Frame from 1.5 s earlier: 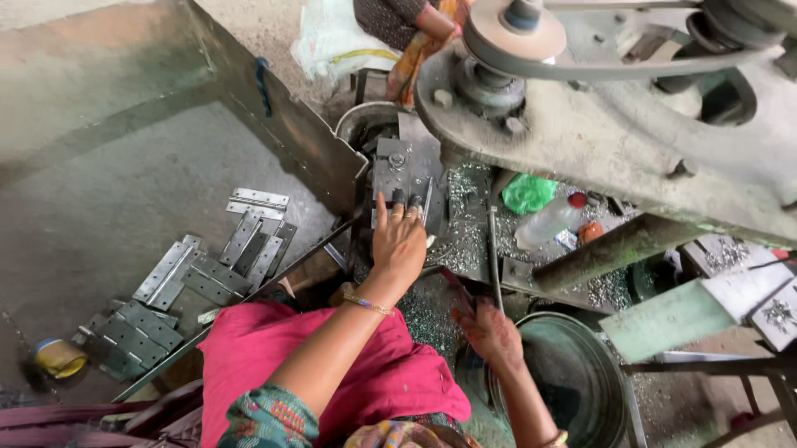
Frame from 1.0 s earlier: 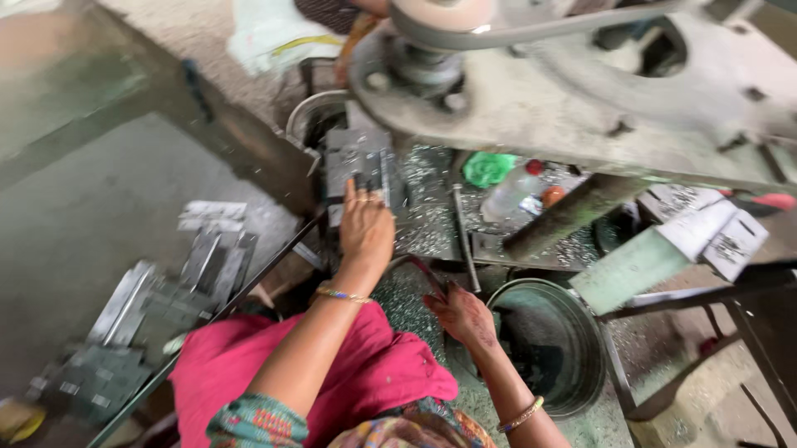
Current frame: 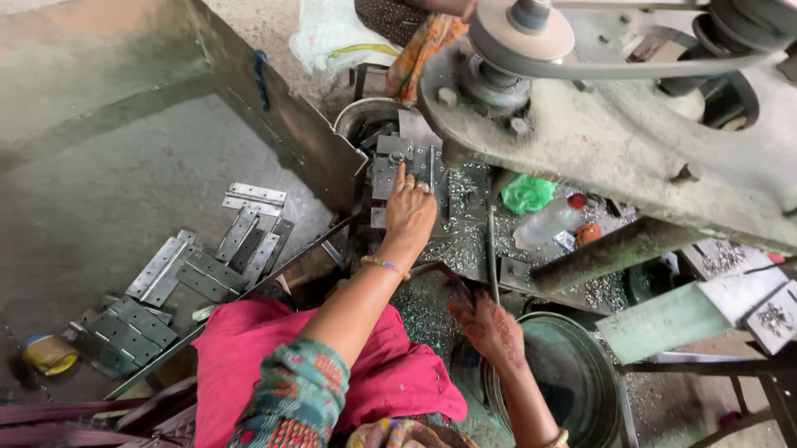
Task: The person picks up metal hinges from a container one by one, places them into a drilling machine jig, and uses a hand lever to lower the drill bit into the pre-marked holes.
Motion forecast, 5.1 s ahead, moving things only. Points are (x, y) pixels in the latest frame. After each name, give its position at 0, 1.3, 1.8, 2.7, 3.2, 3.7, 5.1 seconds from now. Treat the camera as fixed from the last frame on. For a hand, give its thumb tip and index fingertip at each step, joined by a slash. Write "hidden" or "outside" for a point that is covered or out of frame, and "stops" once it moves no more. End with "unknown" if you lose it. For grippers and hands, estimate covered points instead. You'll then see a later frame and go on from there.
steel butt hinge: (427, 172) (446, 149) (446, 149) (446, 149) (446, 149) hidden hidden
steel butt hinge: (239, 235) (244, 241) (411, 217) (423, 196) (423, 182) (429, 164) (436, 194)
curved red hand lever: (458, 286) (468, 250) (455, 248) (456, 268) (453, 294) (454, 292) (467, 278)
left hand: (425, 201)/(420, 204) (223, 246)/(216, 251) (397, 215)/(393, 187) (417, 222)/(412, 209) (420, 213)/(415, 204) (423, 203)/(421, 194) (441, 204)/(438, 204)
right hand: (455, 301)/(475, 301) (468, 248)/(485, 245) (464, 241)/(478, 236) (449, 282)/(472, 281) (447, 317)/(465, 315) (447, 320)/(463, 318) (484, 247)/(494, 241)

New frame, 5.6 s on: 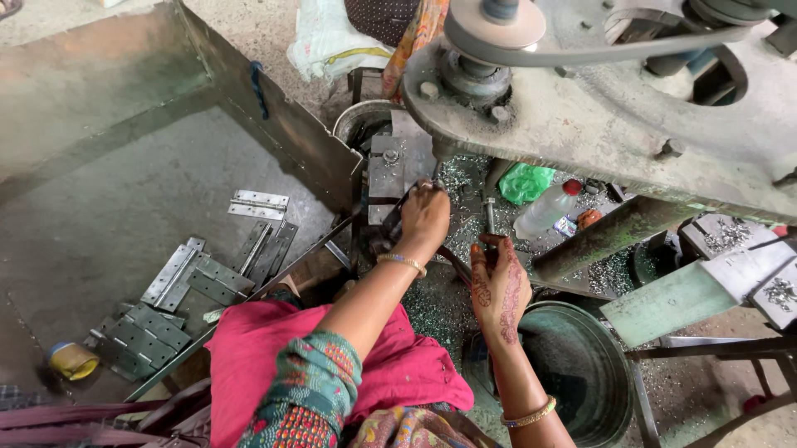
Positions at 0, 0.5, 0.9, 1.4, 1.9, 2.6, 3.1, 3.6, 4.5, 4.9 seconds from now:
steel butt hinge: (401, 215) (416, 198) (412, 195) (409, 174) (408, 162) (409, 165) (409, 156) stops
steel butt hinge: (254, 249) (254, 249) (254, 249) (254, 249) (254, 249) (254, 249) (254, 249) (273, 247) (360, 248) (446, 260)
curved red hand lever: (462, 270) (450, 261) (459, 282) (456, 292) (457, 297) (457, 290) (449, 281) (460, 272) (435, 274) (440, 272)
left hand: (437, 194)/(437, 198) (418, 229)/(415, 210) (407, 216)/(406, 202) (417, 214)/(412, 212) (420, 200)/(415, 187) (420, 188)/(413, 186) (368, 206)/(372, 185) (292, 262)/(259, 249) (358, 252)/(355, 229) (432, 254)/(440, 246)
right hand: (475, 247)/(484, 239) (456, 261)/(469, 250) (451, 303)/(471, 291) (454, 309)/(468, 303) (451, 310)/(469, 302) (453, 308)/(474, 302) (470, 282)/(493, 277) (472, 257)/(494, 248) (427, 272)/(441, 239) (450, 276)/(445, 252)

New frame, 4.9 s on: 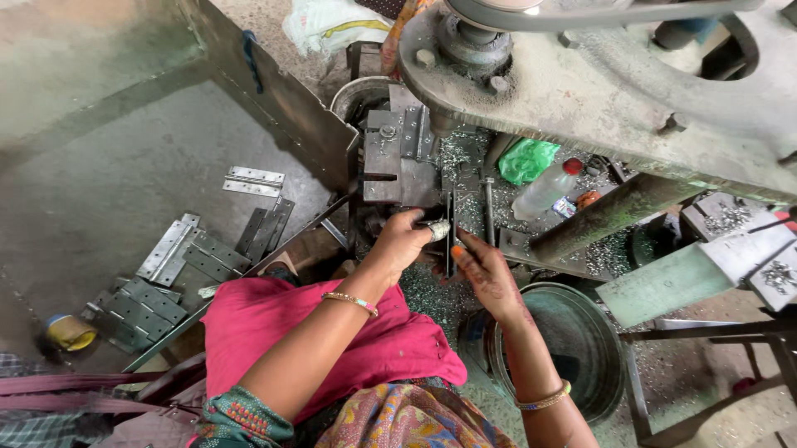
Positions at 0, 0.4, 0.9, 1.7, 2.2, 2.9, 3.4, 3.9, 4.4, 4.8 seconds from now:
steel butt hinge: (448, 234) (443, 231) (417, 188) (418, 173) (420, 178) (414, 162) (415, 150) (419, 150) (416, 136) (422, 204)
curved red hand lever: (442, 246) (445, 245) (449, 244) (452, 246) (448, 233) (455, 281) (456, 270) (458, 276) (459, 278) (456, 251)
left hand: (435, 229)/(443, 222) (446, 233)/(443, 223) (408, 210)/(400, 181) (413, 205)/(412, 186) (411, 206)/(414, 192) (421, 197)/(414, 192) (419, 188)/(417, 184) (423, 186)/(420, 179) (418, 160)/(416, 152) (417, 242)/(416, 217)
right hand: (452, 249)/(447, 227) (461, 252)/(453, 242) (448, 253)/(466, 231) (448, 261)/(466, 254) (443, 243)/(469, 243) (450, 293)/(469, 289) (457, 284)/(472, 276) (449, 294)/(471, 289) (454, 293)/(476, 284) (470, 220)/(498, 199)

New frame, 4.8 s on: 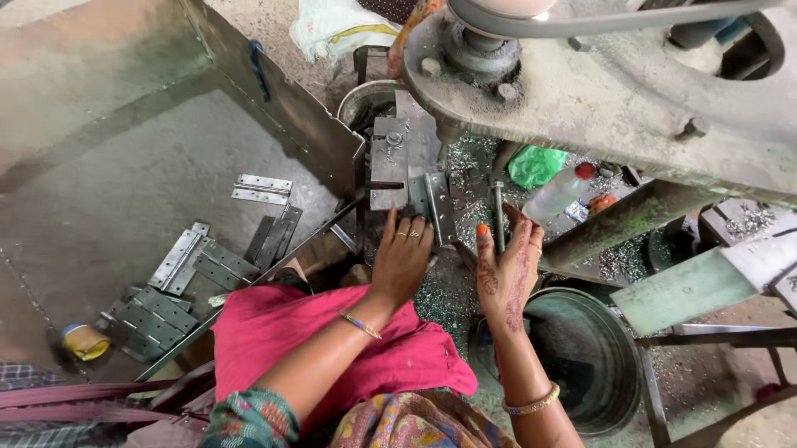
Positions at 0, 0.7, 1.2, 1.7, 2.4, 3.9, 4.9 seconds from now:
steel butt hinge: (433, 209) (448, 192) (432, 186) (421, 176) (414, 164) (404, 136) (404, 136)
steel butt hinge: (261, 240) (261, 240) (261, 240) (261, 240) (261, 240) (277, 241) (423, 207)
curved red hand lever: (468, 258) (470, 252) (467, 255) (461, 246) (463, 280) (456, 259) (460, 260)
left hand: (428, 247)/(427, 222) (430, 215)/(445, 187) (440, 193)/(438, 191) (420, 202)/(421, 198) (422, 203)/(417, 204) (275, 254)/(267, 249) (426, 236)/(425, 226)
right hand: (482, 226)/(511, 205) (498, 228)/(511, 217) (492, 228)/(504, 218) (471, 257)/(490, 240) (454, 303)/(475, 291) (472, 247)/(489, 223) (462, 258)/(479, 245)

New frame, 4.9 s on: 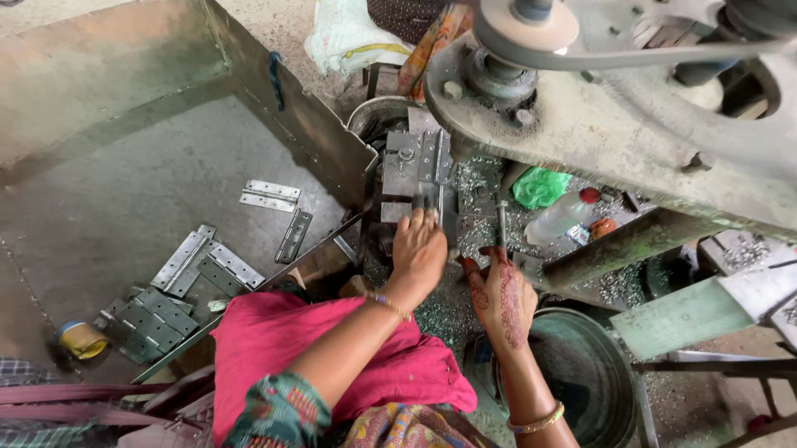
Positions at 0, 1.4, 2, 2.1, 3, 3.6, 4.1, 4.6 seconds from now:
steel butt hinge: (435, 209) (426, 167) (433, 159) (433, 150) (433, 185) (440, 186) (433, 174) (436, 175)
curved red hand lever: (466, 264) (460, 272) (461, 255) (461, 271) (467, 258) (475, 265) (466, 263) (464, 227)
left hand: (431, 238)/(430, 229) (435, 209)/(426, 199) (435, 194)/(432, 195) (437, 189)/(433, 185) (423, 224)/(421, 199) (437, 213)/(429, 198) (433, 202)/(425, 185) (427, 196)/(431, 182)
right hand: (468, 262)/(484, 250) (462, 287)/(478, 294) (468, 268)/(483, 274) (464, 282)/(483, 286) (487, 237)/(504, 227) (506, 235)/(512, 233) (473, 272)/(487, 276) (470, 232)/(487, 238)

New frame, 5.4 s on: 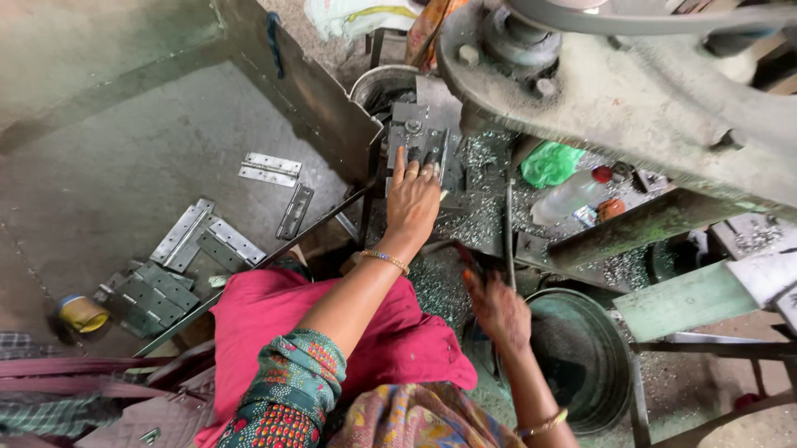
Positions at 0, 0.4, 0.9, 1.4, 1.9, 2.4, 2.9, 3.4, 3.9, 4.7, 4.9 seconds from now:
steel butt hinge: (440, 156) (435, 143) (444, 128) (451, 98) hidden hidden hidden hidden hidden hidden hidden
steel butt hinge: (295, 212) (295, 212) (295, 212) (295, 212) (308, 200) (309, 206) (359, 176) (447, 187) (443, 172) (436, 142) (439, 136)
curved red hand lever: (467, 258) (462, 273) (470, 272) (473, 246) (485, 245) (479, 245) (470, 233) (469, 234) (470, 253) (463, 245) (467, 264)
left hand: (437, 181)/(433, 165) (439, 180)/(434, 170) (442, 161)/(433, 153) (436, 158)/(436, 134) (310, 215)/(303, 212) (311, 214)/(311, 216) (363, 183)/(353, 179) (426, 216)/(434, 195) (430, 194)/(431, 181) (437, 178)/(432, 176) (436, 171)/(432, 162)
right hand: (471, 268)/(489, 271) (468, 282)/(477, 275) (470, 279)/(487, 277) (489, 216)/(507, 207) (501, 222)/(519, 215) (496, 221)/(515, 211) (484, 210)/(499, 212) (473, 230)/(491, 221) (476, 265)/(487, 269) (473, 258)/(490, 267) (473, 281)/(484, 290)

